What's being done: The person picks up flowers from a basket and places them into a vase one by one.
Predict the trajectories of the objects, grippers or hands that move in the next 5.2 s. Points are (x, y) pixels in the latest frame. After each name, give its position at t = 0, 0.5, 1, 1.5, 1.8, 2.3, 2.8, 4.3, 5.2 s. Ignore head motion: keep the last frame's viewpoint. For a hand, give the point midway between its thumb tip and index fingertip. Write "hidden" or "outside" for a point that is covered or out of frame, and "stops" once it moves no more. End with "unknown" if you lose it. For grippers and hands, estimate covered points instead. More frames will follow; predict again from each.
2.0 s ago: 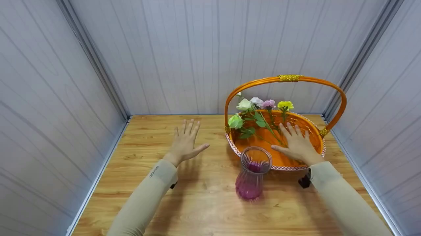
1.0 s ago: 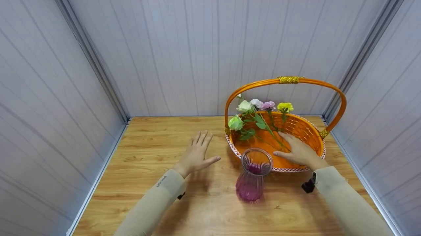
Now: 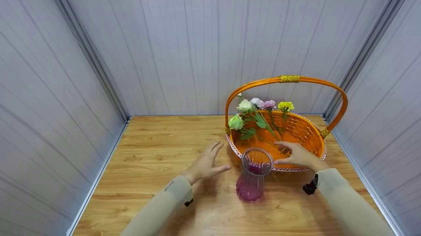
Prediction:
purple glass vase: (253, 175) (253, 175) (253, 175) (253, 175) (253, 175) (253, 175) (253, 175) (243, 174) (228, 169)
left hand: (224, 153) (229, 157) (231, 164) (236, 172) (238, 175) (242, 182) (245, 183) (237, 180) (222, 177)
right hand: (272, 151) (270, 156) (272, 163) (273, 168) stops

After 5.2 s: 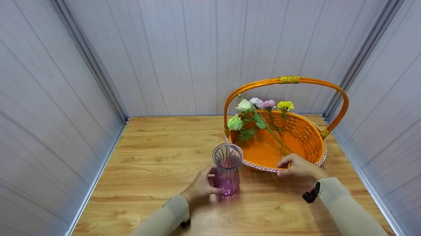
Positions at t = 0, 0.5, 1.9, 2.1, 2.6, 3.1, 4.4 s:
purple glass vase: (227, 170) (218, 169) (209, 168) stops
left hand: (221, 179) (213, 177) (205, 173) stops
right hand: (274, 171) (274, 171) (274, 171) (274, 170) (274, 162) (274, 153) (270, 136)

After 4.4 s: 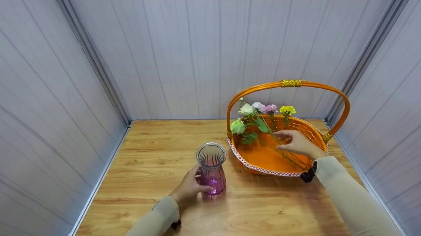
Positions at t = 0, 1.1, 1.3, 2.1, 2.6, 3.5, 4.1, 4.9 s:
pale green rose with stem: (256, 140) (256, 140) (256, 140) (256, 140) (256, 140) (256, 140) (257, 138) (263, 129)
right hand: (272, 139) (272, 145) (273, 147) (272, 150) (272, 150) (273, 151) (274, 149) (275, 143)

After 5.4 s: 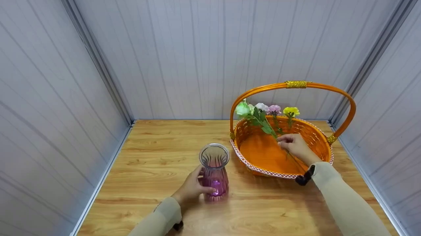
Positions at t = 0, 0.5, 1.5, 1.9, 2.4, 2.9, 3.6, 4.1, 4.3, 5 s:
pale green rose with stem: (265, 126) (270, 122) (276, 120) (277, 122) (277, 127) (280, 130) (283, 131) (286, 128) (288, 127) (298, 121)
right hand: (276, 140) (274, 137) (274, 134) (273, 136) (272, 138) (269, 141) (266, 141) (268, 139) (269, 137) (277, 125)

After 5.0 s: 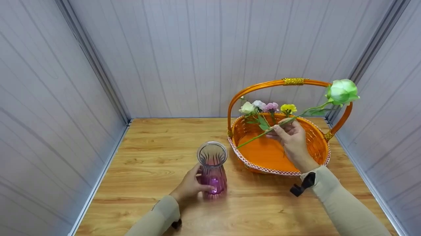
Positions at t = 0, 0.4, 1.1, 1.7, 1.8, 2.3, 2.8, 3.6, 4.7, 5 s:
pale green rose with stem: (295, 118) (294, 117) (279, 119) (262, 120) (260, 119) (252, 118) (244, 117) (231, 115) (211, 139) (214, 140)
right hand: (274, 122) (272, 121) (257, 126) (243, 131) (240, 131) (236, 132) (230, 131) (223, 129) (214, 141) (219, 141)

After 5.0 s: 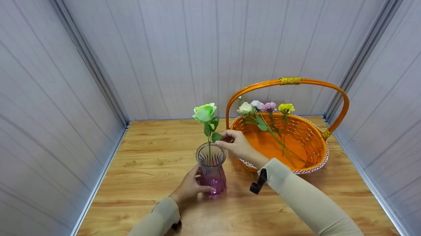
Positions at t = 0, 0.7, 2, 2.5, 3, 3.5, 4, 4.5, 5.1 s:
right hand: (215, 141) (232, 139) (256, 136) (261, 135) (267, 134) (275, 133) (280, 135) (282, 138) (282, 142)

